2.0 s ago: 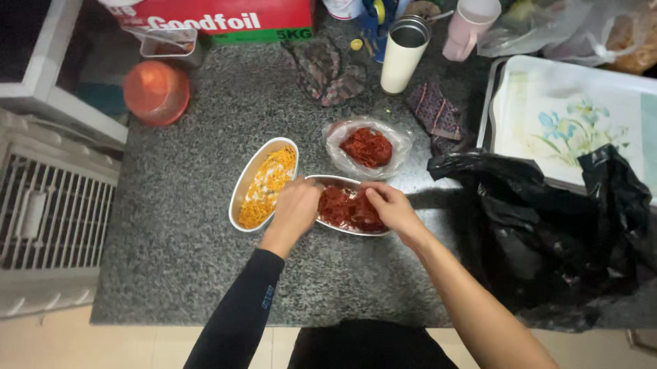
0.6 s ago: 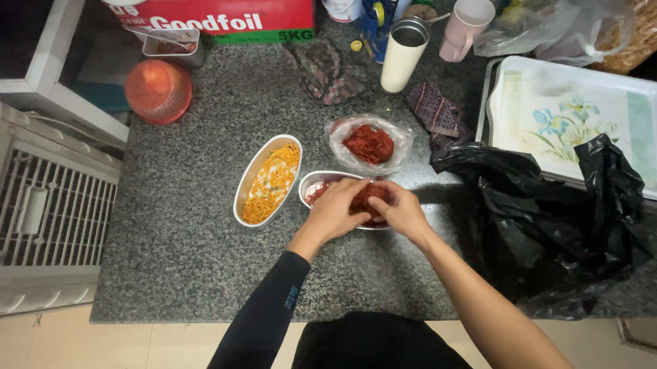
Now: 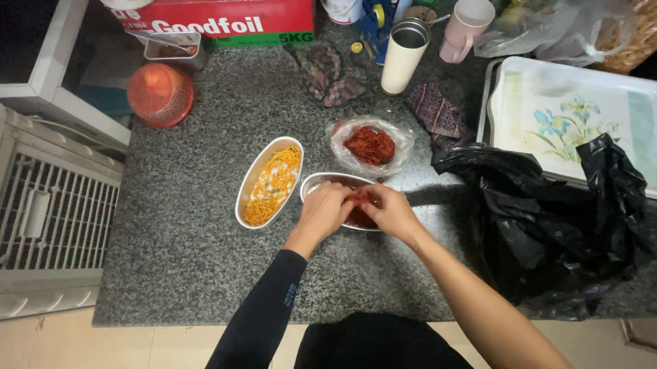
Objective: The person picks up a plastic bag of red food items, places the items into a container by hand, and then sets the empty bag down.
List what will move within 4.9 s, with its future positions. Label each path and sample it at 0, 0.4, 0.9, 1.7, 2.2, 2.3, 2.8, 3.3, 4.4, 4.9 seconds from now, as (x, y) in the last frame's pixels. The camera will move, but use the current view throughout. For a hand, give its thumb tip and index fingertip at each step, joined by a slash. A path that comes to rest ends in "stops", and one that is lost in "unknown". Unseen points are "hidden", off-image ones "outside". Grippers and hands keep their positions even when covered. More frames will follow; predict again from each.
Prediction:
red shredded food: (359, 202) (354, 203) (348, 203) (354, 205) (354, 208) (353, 208) (354, 205) (371, 139) (372, 149) (363, 142)
left hand: (350, 203)/(349, 198) (344, 201)/(343, 195) (323, 199)/(335, 182) (323, 194)/(331, 188) (327, 192)/(332, 185) (327, 193)/(332, 187) (325, 190)/(328, 186) (361, 152)/(363, 139) (353, 151)/(357, 147) (357, 135)/(358, 127)
right hand: (362, 204)/(361, 192) (356, 206)/(353, 188) (363, 199)/(366, 196) (385, 204)/(380, 195) (383, 184)/(387, 181) (375, 185)/(391, 184) (388, 198)/(381, 194) (390, 149)/(390, 140) (384, 152)/(381, 134) (376, 159)/(372, 126)

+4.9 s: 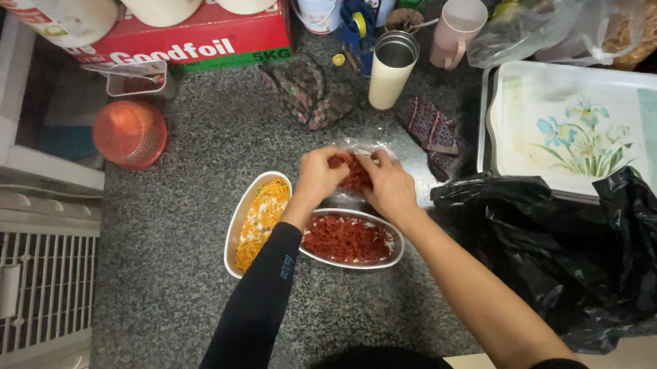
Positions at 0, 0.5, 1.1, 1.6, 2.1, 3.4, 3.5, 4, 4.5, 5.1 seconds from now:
red shredded food: (352, 172) (346, 192) (347, 219) (342, 219) (333, 222) (372, 163) (370, 166) (361, 170) (355, 171) (358, 230)
left hand: (345, 165)/(346, 155) (353, 204)/(354, 189) (338, 219)/(338, 208) (333, 214)/(334, 206) (319, 212)/(321, 209) (365, 177)/(363, 158) (366, 176)/(360, 155) (346, 176)/(350, 172) (349, 176)/(352, 159) (357, 227)/(353, 216)
right hand: (367, 189)/(360, 156) (365, 182)/(355, 183) (353, 218)/(355, 213) (346, 216)/(344, 198) (342, 217)/(341, 208) (386, 178)/(381, 155) (379, 175)/(370, 146) (377, 167)/(370, 150) (372, 159)/(361, 159) (361, 224)/(354, 213)

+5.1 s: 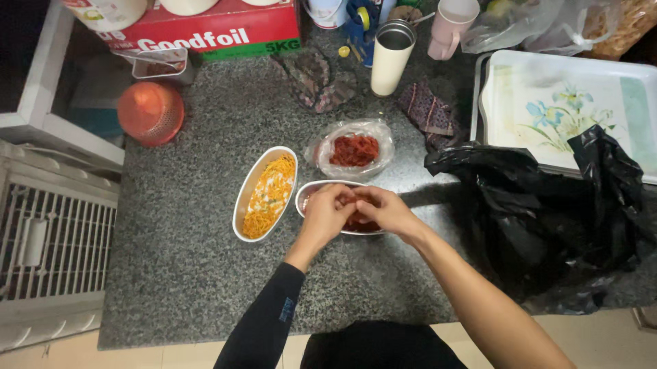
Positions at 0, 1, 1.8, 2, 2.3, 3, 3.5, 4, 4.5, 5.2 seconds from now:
red shredded food: (355, 209) (350, 216) (371, 221) (370, 221) (376, 225) (372, 227) (376, 159) (363, 152) stops
left hand: (354, 205)/(351, 195) (334, 207)/(334, 203) (357, 216)/(361, 212) (348, 221)/(361, 206) (373, 227)/(372, 218) (360, 227)/(366, 216) (367, 173)/(369, 146) (361, 156)/(362, 135) (356, 156)/(358, 139) (366, 152)/(361, 138)
right hand: (358, 204)/(352, 195) (368, 209)/(368, 204) (386, 225)/(378, 208) (393, 214)/(390, 205) (384, 218)/(381, 208) (386, 220)/(384, 214) (390, 163)/(382, 150) (367, 168)/(379, 133) (367, 159)/(370, 145) (367, 161)/(367, 151)

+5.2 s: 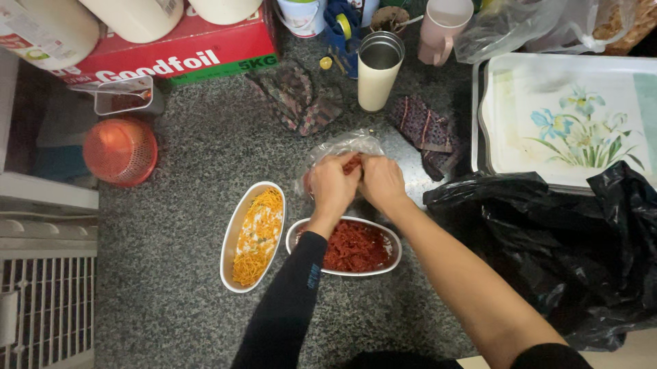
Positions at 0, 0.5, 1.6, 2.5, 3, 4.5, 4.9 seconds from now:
red shredded food: (352, 165) (354, 168) (347, 226) (343, 230) (342, 233) (359, 238) (351, 238)
left hand: (359, 166)/(354, 151) (349, 164)/(346, 154) (346, 223)/(348, 216) (333, 216)/(333, 205) (321, 226)/(327, 216) (355, 232)/(354, 223) (331, 235)/(333, 229)
right hand: (362, 174)/(362, 164) (363, 168)/(361, 161) (350, 230)/(342, 215) (338, 240)/(343, 207) (359, 220)/(359, 215) (366, 232)/(361, 220) (381, 235)/(377, 221)

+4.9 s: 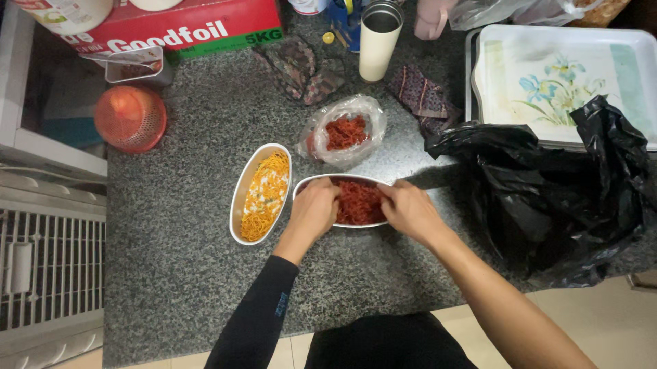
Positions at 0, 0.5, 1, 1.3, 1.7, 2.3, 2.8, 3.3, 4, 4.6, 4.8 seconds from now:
red shredded food: (357, 202) (357, 203) (371, 205) (367, 203) (358, 135) (368, 144) (353, 139) (357, 209) (363, 215) stops
clear plastic bag: (345, 131) (345, 131) (345, 131) (345, 131) (345, 131) (354, 123) (359, 140) stops
left hand: (337, 201)/(339, 196) (344, 211)/(336, 202) (361, 209)/(369, 194) (351, 217)/(362, 203) (352, 160)/(359, 148) (363, 143)/(363, 138) (353, 144)/(362, 125) (351, 212)/(351, 191) (358, 208)/(358, 204) (343, 212)/(349, 199) (356, 218)/(363, 195)
right hand: (385, 201)/(380, 188) (380, 203)/(380, 196) (388, 203)/(380, 191) (384, 199)/(385, 198) (387, 153)/(381, 152) (385, 138)/(377, 132) (379, 130)/(362, 130) (377, 207)/(370, 193) (367, 219)/(364, 197) (385, 211)/(378, 198) (372, 211)/(365, 198)

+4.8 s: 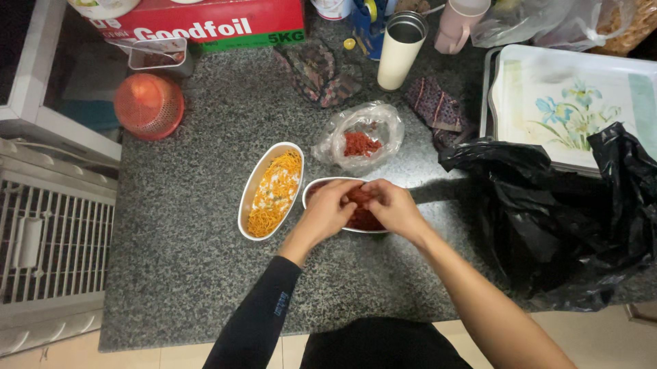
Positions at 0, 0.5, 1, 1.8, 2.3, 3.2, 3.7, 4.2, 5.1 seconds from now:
red shredded food: (360, 202) (349, 202) (356, 139) (346, 138) (356, 127) (371, 133) (386, 141) (374, 192) (372, 200)
clear plastic bag: (359, 137) (359, 137) (359, 137) (369, 121) (364, 124) (361, 130) stops
left hand: (352, 206)/(360, 184) (321, 195)/(333, 181) (335, 178)/(335, 172) (326, 133)/(331, 101) (322, 133)/(330, 107) (351, 130)/(351, 130) (377, 155)/(376, 114) (362, 188)/(360, 183) (354, 197)/(350, 198)
right hand: (368, 201)/(362, 188) (375, 196)/(364, 188) (389, 153)/(390, 151) (352, 137)/(350, 128) (366, 141)/(363, 107) (374, 127)/(376, 123) (382, 136)/(377, 130) (381, 194)/(381, 188) (388, 192)/(386, 182)

